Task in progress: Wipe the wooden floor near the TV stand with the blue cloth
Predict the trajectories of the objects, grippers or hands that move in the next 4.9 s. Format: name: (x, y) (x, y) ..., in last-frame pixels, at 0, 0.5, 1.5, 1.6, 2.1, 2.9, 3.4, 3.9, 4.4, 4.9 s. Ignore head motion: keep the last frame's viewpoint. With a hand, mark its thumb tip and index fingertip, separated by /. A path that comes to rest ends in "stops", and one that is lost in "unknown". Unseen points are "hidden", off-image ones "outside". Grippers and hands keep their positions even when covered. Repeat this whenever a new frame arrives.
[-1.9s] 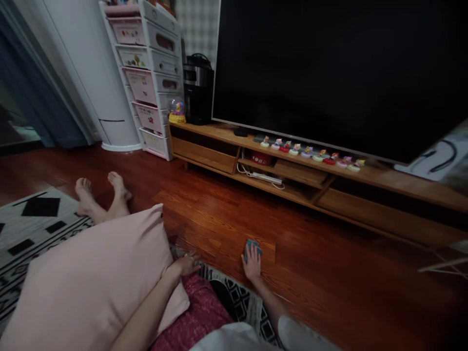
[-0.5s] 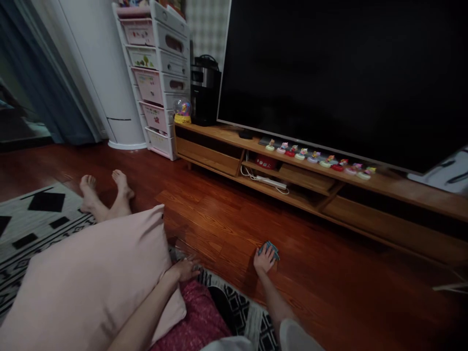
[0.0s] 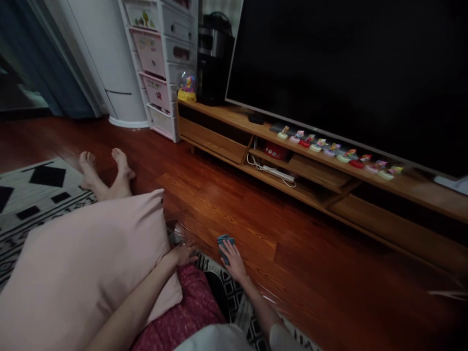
blue cloth: (227, 246) (274, 249) (290, 270) (269, 263) (321, 288) (286, 246) (294, 235) (235, 222) (280, 238) (225, 239)
left hand: (197, 259)/(200, 250) (196, 260)/(199, 251) (212, 271)/(222, 259) (213, 271)/(223, 259) (203, 265)/(207, 253) (210, 261)/(221, 251) (216, 261)/(227, 244) (218, 261)/(227, 243) (220, 259)/(227, 242) (217, 249)/(223, 231)
right hand: (223, 259)/(219, 246) (264, 247)/(272, 240) (276, 267)/(285, 261) (257, 264)/(263, 253) (304, 277)/(316, 275) (277, 251)/(278, 240) (284, 230)/(292, 226) (233, 231)/(229, 220) (272, 238)/(278, 230) (221, 254)/(223, 232)

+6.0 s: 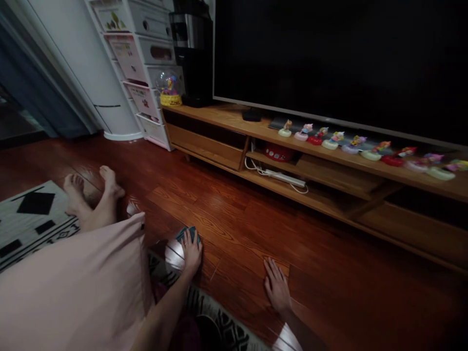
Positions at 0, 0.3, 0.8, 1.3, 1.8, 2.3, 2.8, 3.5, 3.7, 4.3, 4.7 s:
blue cloth: (189, 239) (233, 256) (173, 235) (223, 254) (195, 233) (237, 262) (197, 243) (191, 237) (211, 255) (202, 241) (240, 273)
left hand: (198, 242)/(196, 230) (237, 277)/(243, 261) (184, 237)/(177, 226) (218, 276)/(231, 259) (192, 245)/(201, 231) (235, 278)/(245, 271) (198, 253)/(203, 242) (193, 246)/(199, 235) (212, 271)/(219, 258) (203, 253)/(211, 242) (238, 293)/(248, 285)

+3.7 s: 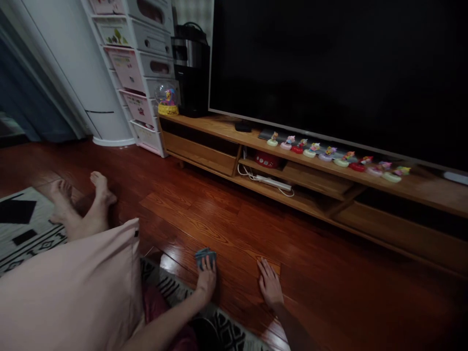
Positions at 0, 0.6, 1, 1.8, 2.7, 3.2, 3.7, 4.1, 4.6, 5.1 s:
blue cloth: (205, 259) (197, 246) (234, 276) (234, 274) (223, 260) (172, 239) (228, 267) (182, 239) (228, 270) (201, 253)
left hand: (207, 275)/(213, 262) (198, 258)/(205, 247) (232, 296)/(242, 287) (230, 291)/(240, 282) (221, 277)/(230, 264) (178, 247)/(180, 235) (227, 281)/(236, 270) (185, 248)/(189, 236) (232, 286)/(236, 274) (205, 264)/(209, 253)

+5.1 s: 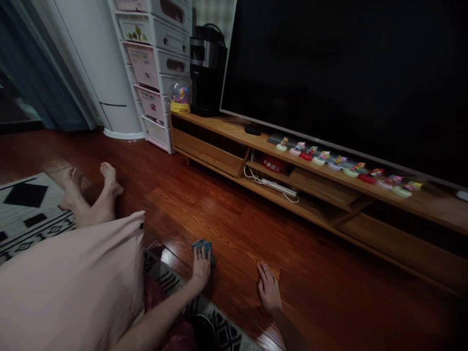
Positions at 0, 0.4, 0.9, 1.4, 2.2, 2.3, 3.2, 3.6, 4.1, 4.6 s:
blue cloth: (203, 251) (220, 260) (212, 266) (190, 241) (195, 248) (203, 256) (207, 255) (204, 242) (216, 254) (187, 235)
left hand: (206, 262)/(211, 251) (222, 273)/(227, 262) (218, 283)/(222, 271) (192, 251)/(196, 239) (197, 258)/(202, 247) (206, 271)/(211, 260) (209, 270)/(213, 259) (209, 255)/(209, 241) (213, 269)/(221, 257) (195, 243)/(193, 232)

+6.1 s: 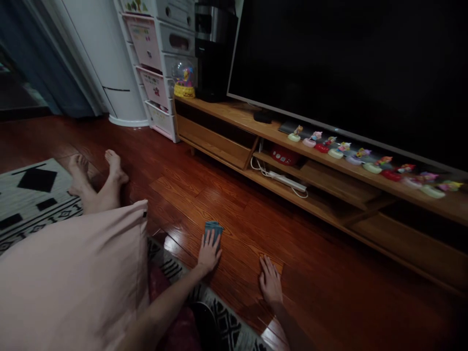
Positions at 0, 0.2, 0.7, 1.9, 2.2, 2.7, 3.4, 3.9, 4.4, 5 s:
blue cloth: (213, 233) (233, 251) (229, 254) (236, 252) (237, 247) (224, 266) (224, 274) (230, 254) (242, 260) (237, 291)
left hand: (219, 250)/(220, 235) (237, 277)/(240, 258) (213, 257)/(223, 241) (192, 280)/(200, 257) (192, 279)/(199, 257) (193, 280)/(200, 259) (193, 280)/(200, 259) stops
right hand: (263, 274)/(260, 257) (263, 273)/(260, 257) (262, 271)/(260, 255) (229, 264)/(230, 245) (232, 254)/(230, 238) (215, 278)/(217, 259) (220, 288)/(214, 266) (223, 264)/(222, 246) (234, 268)/(234, 250) (235, 311)/(227, 287)

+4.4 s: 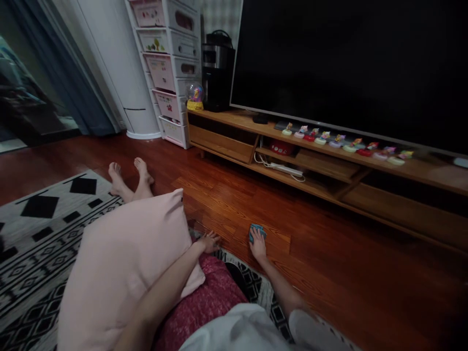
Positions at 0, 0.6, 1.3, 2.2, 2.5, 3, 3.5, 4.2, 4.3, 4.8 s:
blue cloth: (257, 234) (257, 258) (254, 253) (260, 253) (274, 233) (250, 249) (249, 222) (245, 218) (244, 217) (245, 251)
right hand: (252, 243)/(249, 229) (257, 275)/(247, 258) (249, 266)/(245, 252) (254, 265)/(252, 251) (263, 234)/(267, 227) (244, 261)/(242, 248) (241, 227)/(241, 219) (238, 223)/(237, 216) (237, 221)/(237, 214) (241, 264)/(237, 251)

